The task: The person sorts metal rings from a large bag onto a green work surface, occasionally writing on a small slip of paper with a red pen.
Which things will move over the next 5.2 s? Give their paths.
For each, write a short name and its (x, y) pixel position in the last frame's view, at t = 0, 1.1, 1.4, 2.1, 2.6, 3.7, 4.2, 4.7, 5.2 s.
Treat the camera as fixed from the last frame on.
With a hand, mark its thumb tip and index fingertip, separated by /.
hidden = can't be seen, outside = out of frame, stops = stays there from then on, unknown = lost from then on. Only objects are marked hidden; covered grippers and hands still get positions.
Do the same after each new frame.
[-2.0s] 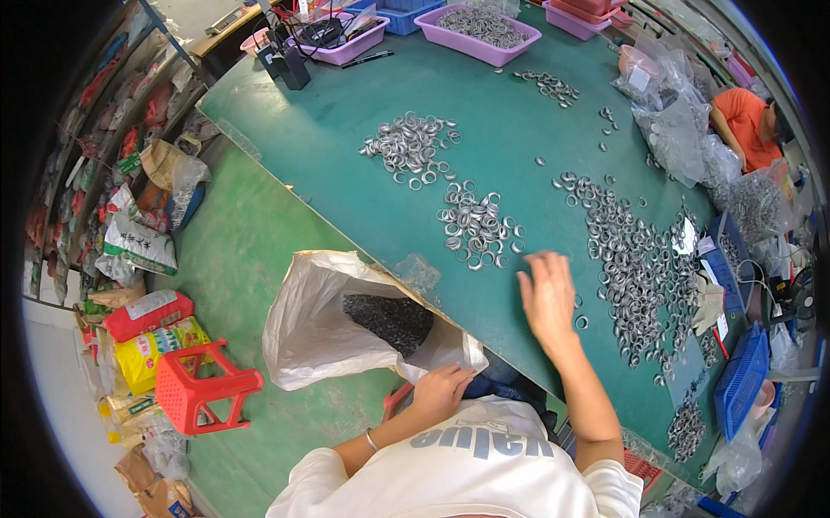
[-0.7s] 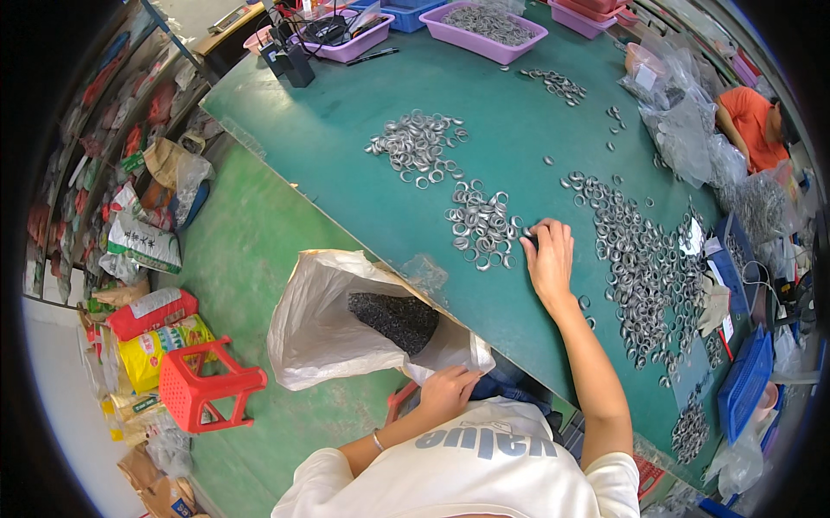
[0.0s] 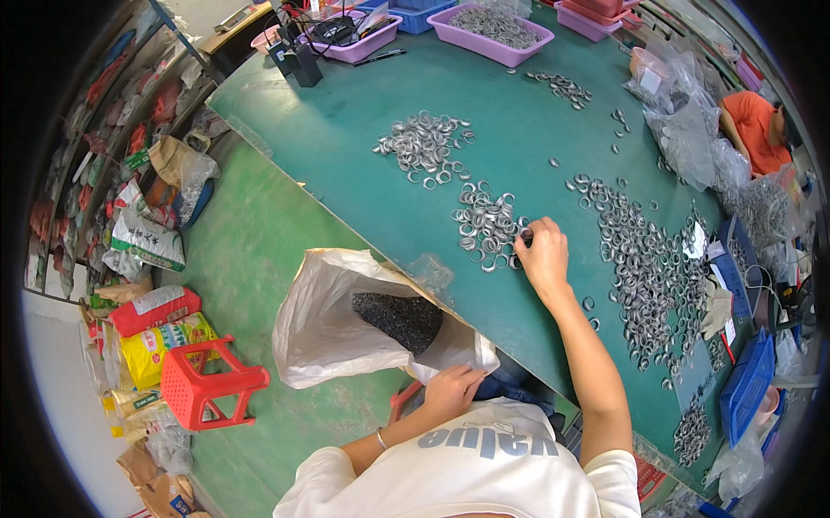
metal ring: (525, 233) (502, 259) (422, 333) hidden hidden hidden hidden hidden hidden
metal ring: hidden hidden hidden hidden hidden (518, 228) (501, 223) (425, 342) hidden
right hand: (519, 239)/(528, 237) (505, 252)/(497, 258) (487, 273)/(486, 266) (507, 240)/(513, 234) (495, 254)/(502, 244) (520, 236)/(523, 231) (499, 228)/(504, 224) (467, 265)/(469, 256) (493, 220)/(497, 217)

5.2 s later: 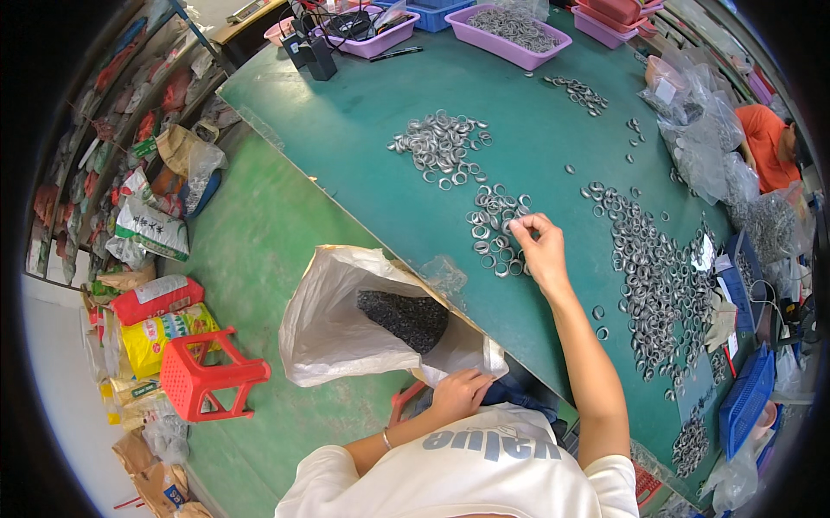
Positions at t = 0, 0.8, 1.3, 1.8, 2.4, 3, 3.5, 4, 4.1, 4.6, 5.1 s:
metal ring: hidden hidden hidden (520, 211) (500, 259) hidden hidden hidden hidden hidden hidden
metal ring: hidden hidden hidden hidden (538, 218) (536, 215) (540, 214) (475, 275) (449, 308) hidden hidden
metal ring: hidden hidden hidden hidden hidden hidden (525, 255) (525, 255) (525, 255) (533, 251) (524, 272)
right hand: (508, 224)/(512, 221) (511, 221)/(514, 217) (507, 237)/(512, 239) (519, 216)/(526, 205) (506, 251)/(498, 258) (529, 230)/(533, 223) (541, 221)/(546, 216) (475, 287)/(478, 279) (449, 316)/(453, 306) (535, 252)/(536, 242) (532, 270)/(531, 263)

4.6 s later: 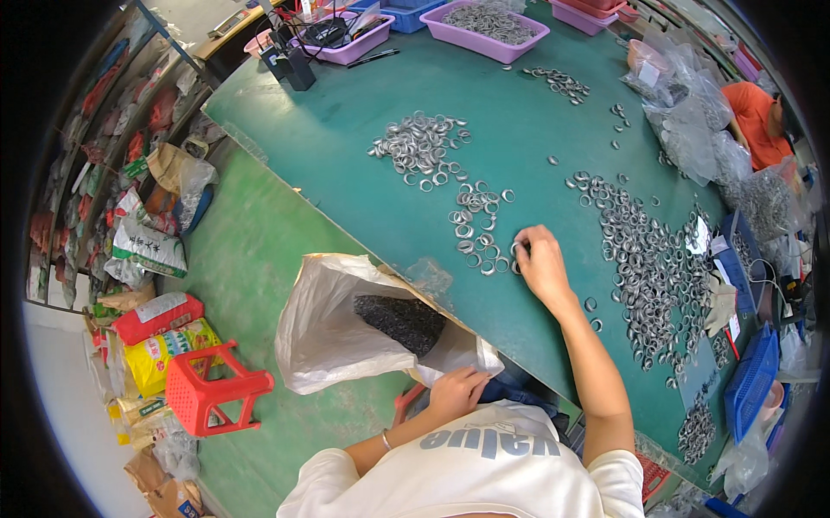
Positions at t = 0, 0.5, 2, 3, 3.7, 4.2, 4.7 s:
metal ring: (517, 247) (510, 269) hidden hidden hidden hidden hidden
metal ring: hidden hidden (488, 233) (432, 332) hidden hidden hidden
metal ring: hidden hidden hidden (485, 268) (481, 265) (417, 332) hidden
metal ring: hidden hidden hidden (463, 247) (463, 247) (459, 268) (455, 289)
right hand: (521, 247)/(522, 238) (519, 266)/(517, 259) (491, 250)/(491, 242) (446, 318)/(444, 309) (480, 268)/(484, 260) (453, 276)/(457, 256) (455, 292)/(454, 294)

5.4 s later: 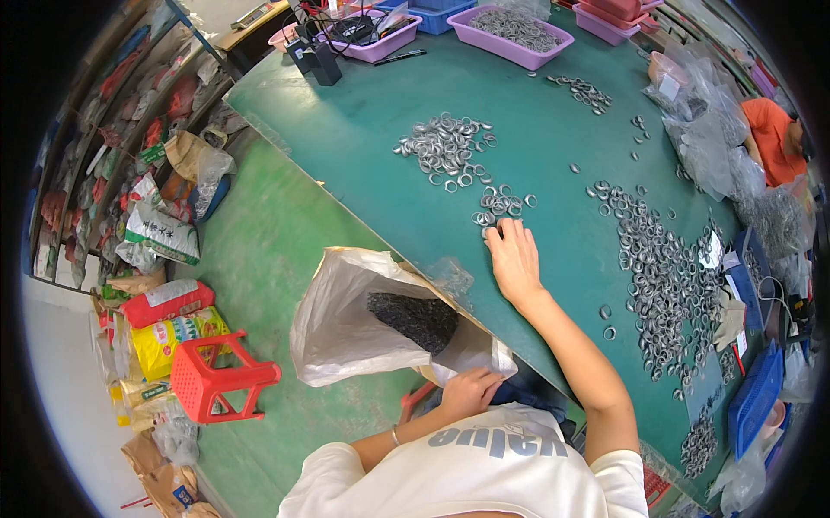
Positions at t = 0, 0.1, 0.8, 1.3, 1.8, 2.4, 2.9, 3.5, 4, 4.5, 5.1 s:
red pen: (739, 364) (739, 364) (739, 364) (739, 364) (739, 364) (739, 364) (739, 364) (739, 364) (733, 354) (739, 346) (740, 344)
metal ring: hidden hidden (483, 217) (490, 263) hidden hidden hidden hidden hidden hidden hidden
metal ring: hidden hidden hidden (508, 228) (508, 228) (578, 302) (713, 434) hidden hidden hidden hidden
left hand: (499, 385)/(499, 378) (498, 384)/(499, 379) (497, 384)/(498, 377) (498, 385)/(498, 379) (498, 385)/(499, 379) (484, 379)/(487, 373) (461, 363)/(460, 338) (521, 361)/(538, 342) (554, 342)/(566, 323) (552, 347)/(564, 328) (551, 350)/(561, 329)
right hand: (490, 249)/(490, 239) (489, 252)/(491, 247) (473, 230)/(485, 213) (495, 264)/(487, 259) (500, 249)/(506, 235) (575, 305)/(577, 296) (710, 436)/(713, 438) (720, 423)/(722, 417) (728, 360)/(729, 355) (735, 349)/(737, 342) (739, 342)/(738, 333)

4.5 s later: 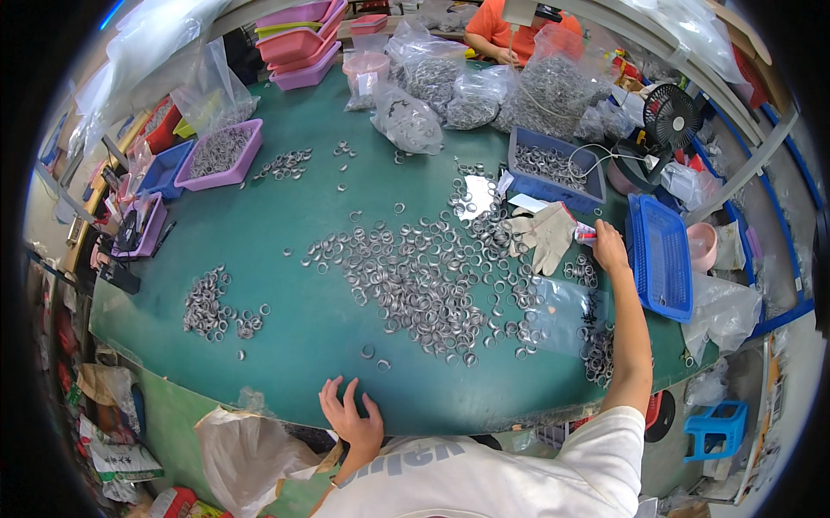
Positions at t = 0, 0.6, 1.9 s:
red pen: (598, 236) (600, 231) (350, 363)
small white paper slip: (586, 234) (584, 233) (347, 385)
left hand: (363, 399)/(354, 382) (363, 401)/(352, 384) (345, 395)/(322, 379)
right hand: (598, 240)/(596, 233) (598, 231)/(591, 224) (363, 381)/(349, 370)

